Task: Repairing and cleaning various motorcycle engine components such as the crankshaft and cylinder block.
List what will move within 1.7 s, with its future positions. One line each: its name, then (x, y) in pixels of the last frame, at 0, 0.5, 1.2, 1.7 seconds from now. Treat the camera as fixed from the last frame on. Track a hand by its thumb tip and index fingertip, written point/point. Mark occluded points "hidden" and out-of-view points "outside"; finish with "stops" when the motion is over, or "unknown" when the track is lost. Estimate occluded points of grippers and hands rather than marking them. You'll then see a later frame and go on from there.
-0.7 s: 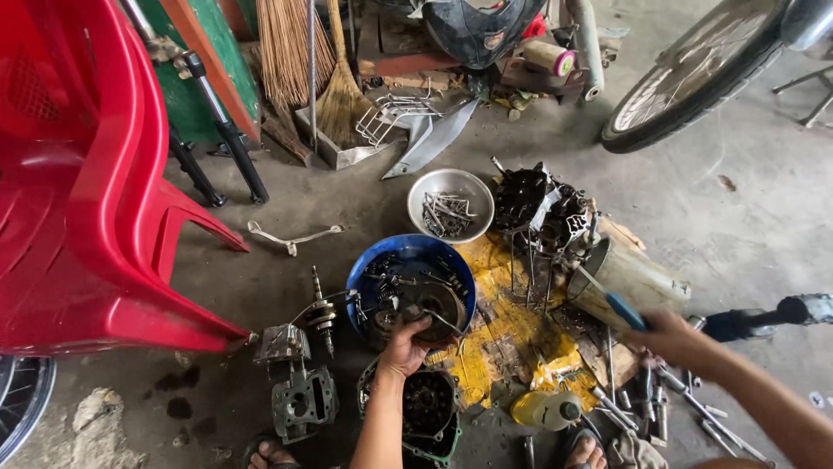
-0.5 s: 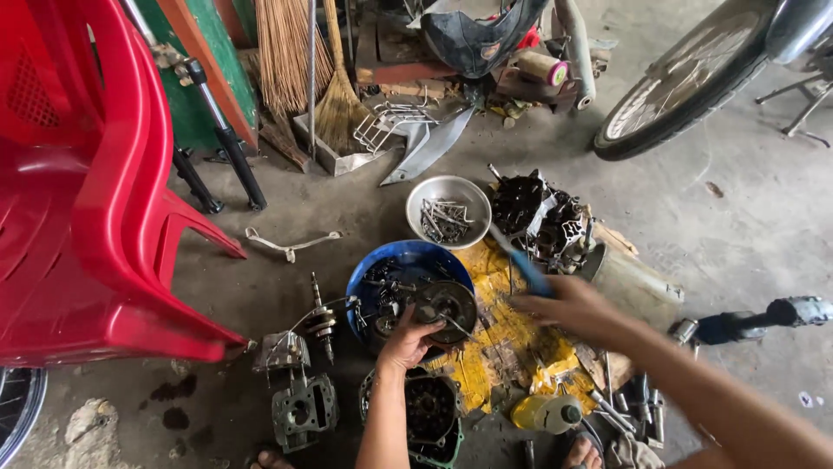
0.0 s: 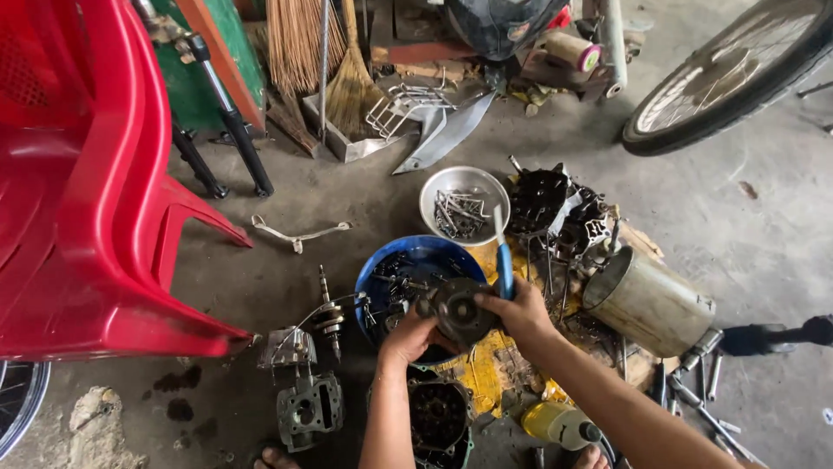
blue-handled knife: (504, 258) (565, 242) (553, 278) (566, 327)
round dark metal clutch assembly: (463, 310) (496, 272) (508, 328) (502, 309)
left hand: (446, 310)/(452, 290) (432, 275)/(428, 271) (511, 351)/(501, 310) (517, 333)/(504, 291)
right hand: (479, 299)/(488, 293) (522, 264)/(533, 257) (534, 318)/(538, 315) (571, 349)/(562, 302)

